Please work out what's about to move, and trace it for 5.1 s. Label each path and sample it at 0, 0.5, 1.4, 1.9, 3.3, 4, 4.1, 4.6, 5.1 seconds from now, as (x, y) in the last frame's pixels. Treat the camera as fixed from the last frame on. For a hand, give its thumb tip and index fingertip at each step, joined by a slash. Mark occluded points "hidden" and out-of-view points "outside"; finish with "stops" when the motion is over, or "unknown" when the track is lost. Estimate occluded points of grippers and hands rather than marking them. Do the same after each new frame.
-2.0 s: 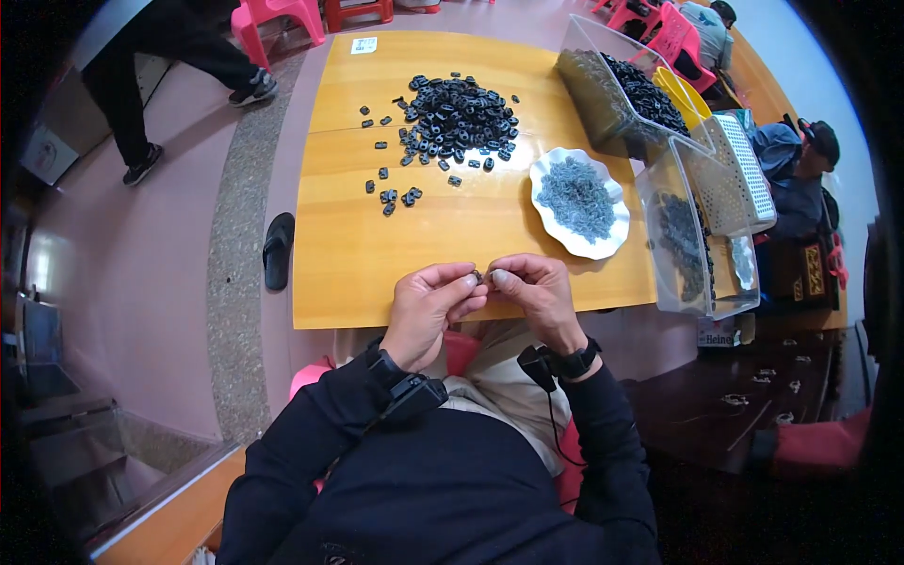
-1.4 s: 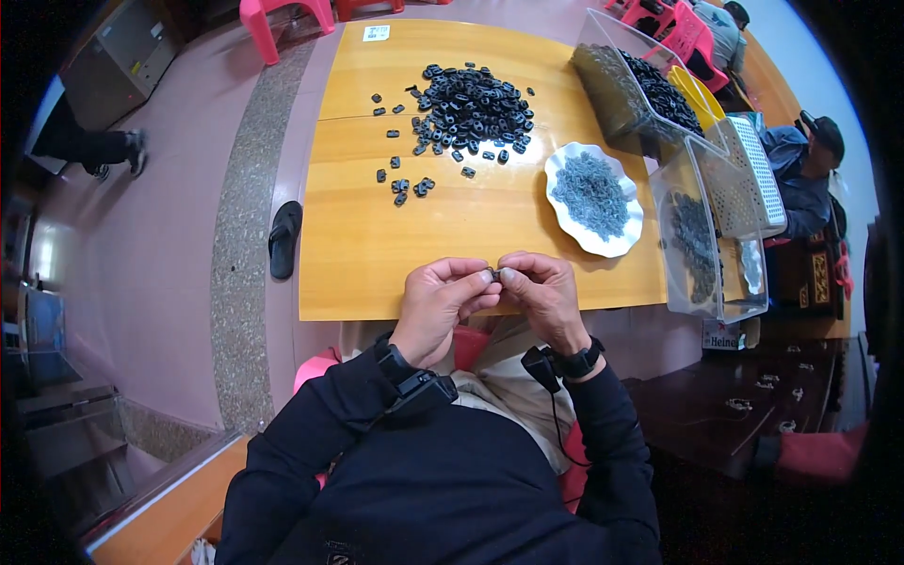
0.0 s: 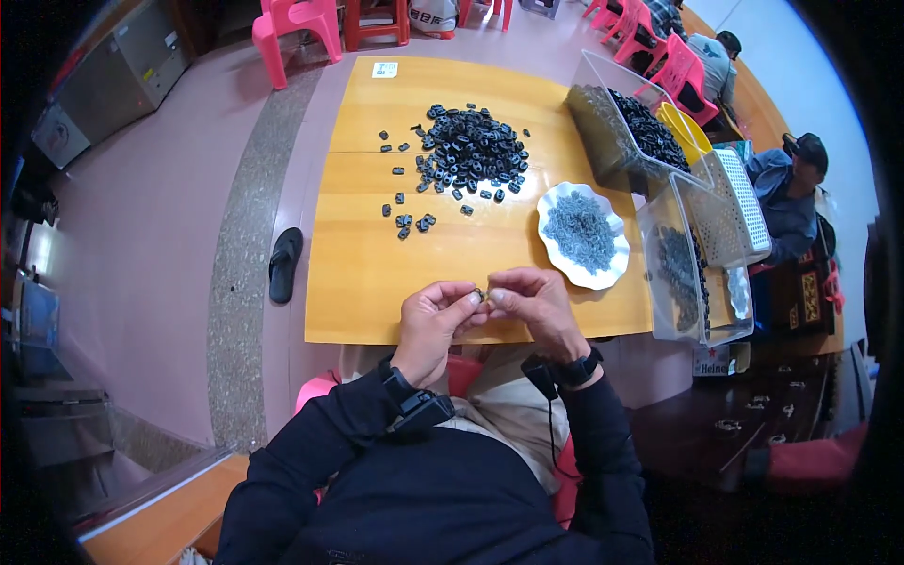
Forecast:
black oval plastic buckle shell: (499, 196) (499, 195) (464, 230) (452, 228) (495, 288) (491, 296) stops
right hand: (496, 292)/(490, 286) (500, 201)/(504, 195) (491, 253)/(491, 237) (457, 237)/(455, 225) (498, 298)/(492, 277) (494, 308)/(488, 286) stops

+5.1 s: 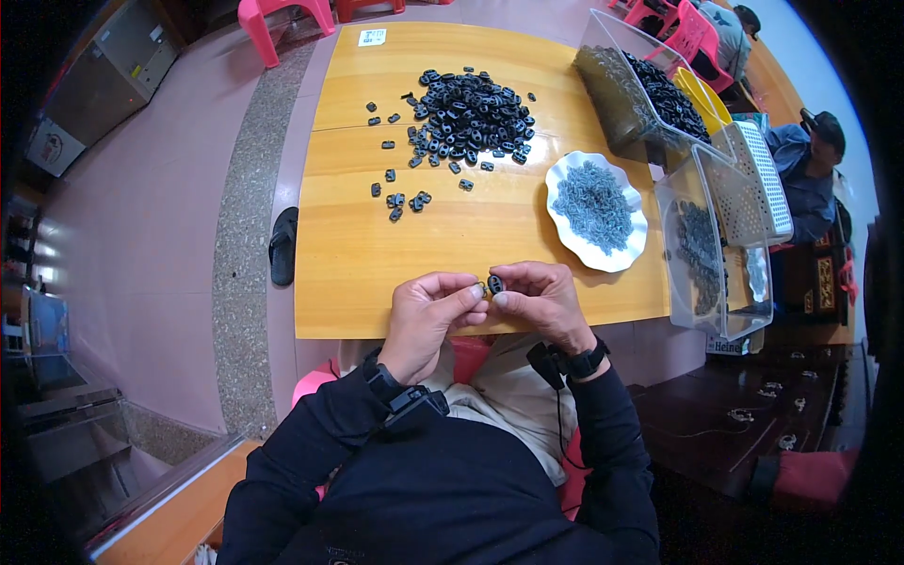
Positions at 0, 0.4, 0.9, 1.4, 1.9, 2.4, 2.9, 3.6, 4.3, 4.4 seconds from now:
black oval plastic buckle shell: (494, 284) (492, 288) (492, 287) (494, 288) (493, 293) (495, 293) (495, 297) (493, 305) (497, 297) (516, 290)
left hand: (474, 289)/(477, 281) (474, 289)/(477, 282) (476, 291)/(481, 284) (477, 290)/(481, 286) (479, 293)/(481, 288) (479, 294)/(485, 289) (479, 297)/(483, 292) (479, 306)/(482, 300) (482, 299)/(488, 292) (482, 299)/(486, 293)
right hand: (499, 298)/(492, 274) (495, 302)/(488, 277) (496, 300)/(489, 276) (497, 301)/(490, 277) (497, 304)/(490, 281) (500, 305)/(492, 281) (500, 312)/(491, 285) (498, 319)/(491, 293) (499, 316)/(491, 287) (520, 305)/(515, 277)

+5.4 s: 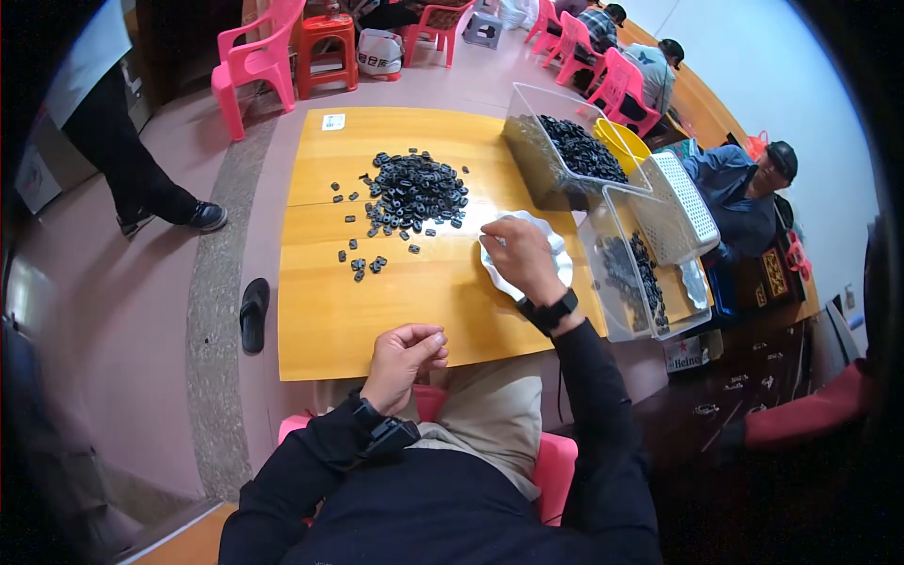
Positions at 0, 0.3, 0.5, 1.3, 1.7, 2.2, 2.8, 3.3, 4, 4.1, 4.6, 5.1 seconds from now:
tiny metal spring: hidden hidden hidden hidden hidden hidden hidden (522, 267) (452, 320) (449, 325) stops
left hand: (437, 336)/(440, 333) (439, 335)/(442, 332) (439, 334)/(442, 333) (417, 319)/(424, 317) (428, 330)/(435, 327) (433, 334)/(436, 322) (436, 338)/(442, 329) (434, 336)/(442, 325) (436, 335)/(444, 327) (438, 336)/(447, 329) (436, 333)/(447, 339) (431, 330)/(443, 333)
right hand: (489, 239)/(489, 233) (465, 230)/(466, 224) (462, 231)/(468, 230) (431, 277)/(430, 274) (451, 332)/(444, 322) (517, 273)/(519, 265) (519, 267)/(524, 268) (524, 266)/(531, 267) (458, 321)/(455, 318) (453, 326)/(453, 323) (450, 341)/(453, 336) (447, 333)/(445, 329)

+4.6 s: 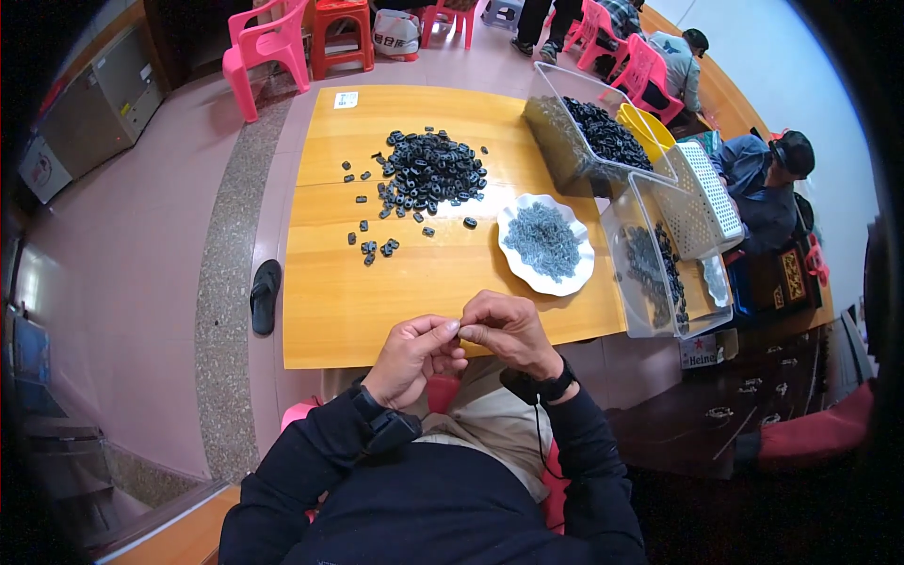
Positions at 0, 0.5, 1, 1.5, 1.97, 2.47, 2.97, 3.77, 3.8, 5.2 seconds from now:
left hand: (448, 323)/(459, 329) (442, 319)/(455, 322) (439, 320)/(444, 309) (440, 319)/(443, 311) (441, 322)/(443, 312) (445, 325)/(448, 315) (444, 323)/(447, 313) stops
right hand: (462, 332)/(466, 327) (459, 323)/(458, 318) (465, 311)/(461, 310) (460, 317)/(457, 314) (458, 320)/(456, 319) (460, 322)/(456, 320) (462, 319)/(458, 317) (468, 316)/(464, 314) (473, 314)/(469, 312) (472, 229)/(476, 223)

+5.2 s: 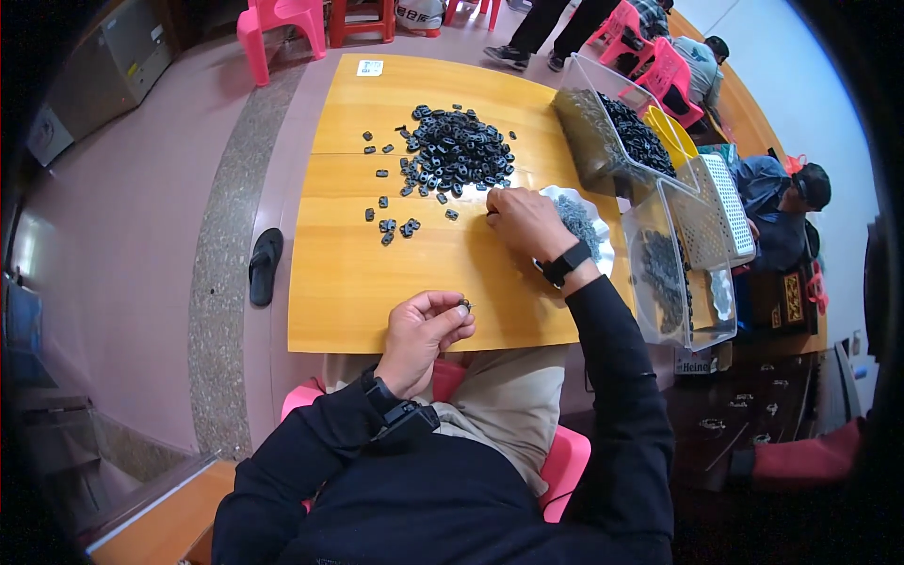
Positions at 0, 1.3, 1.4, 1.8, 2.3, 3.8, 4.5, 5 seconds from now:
black oval plastic buckle shell: (492, 213) (490, 275) (491, 272) (489, 276) (473, 291) stops
right hand: (496, 215)/(500, 210) (491, 288)/(484, 267) (492, 287)/(485, 264) (490, 289)/(483, 268) (480, 298)/(471, 284) (480, 306)/(469, 285) stops

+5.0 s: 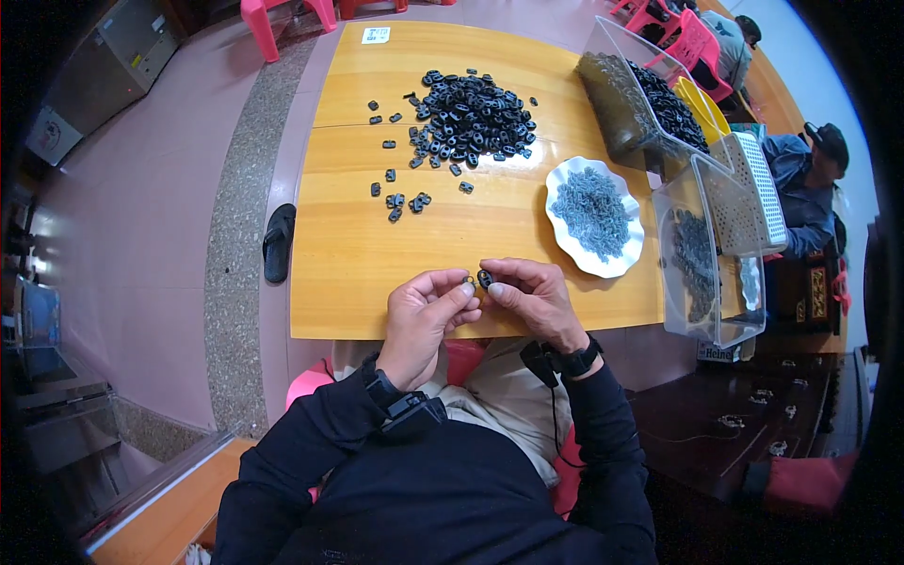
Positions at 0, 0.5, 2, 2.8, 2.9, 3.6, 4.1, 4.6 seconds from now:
black oval plastic buckle shell: (484, 278) (483, 282) (485, 290) (476, 281) (482, 283) (495, 299) hidden hidden
left hand: (466, 288)/(467, 276) (468, 289)/(472, 277) (471, 294)/(477, 287) (466, 284)/(474, 283) (468, 284)/(476, 285) (483, 299)/(488, 290) stops
right hand: (493, 290)/(483, 265) (491, 293)/(481, 269) (494, 299)/(483, 276) (486, 291)/(475, 269) (491, 293)/(480, 272) (502, 310)/(497, 285) (714, 278)/(715, 260) (609, 233)/(605, 225)

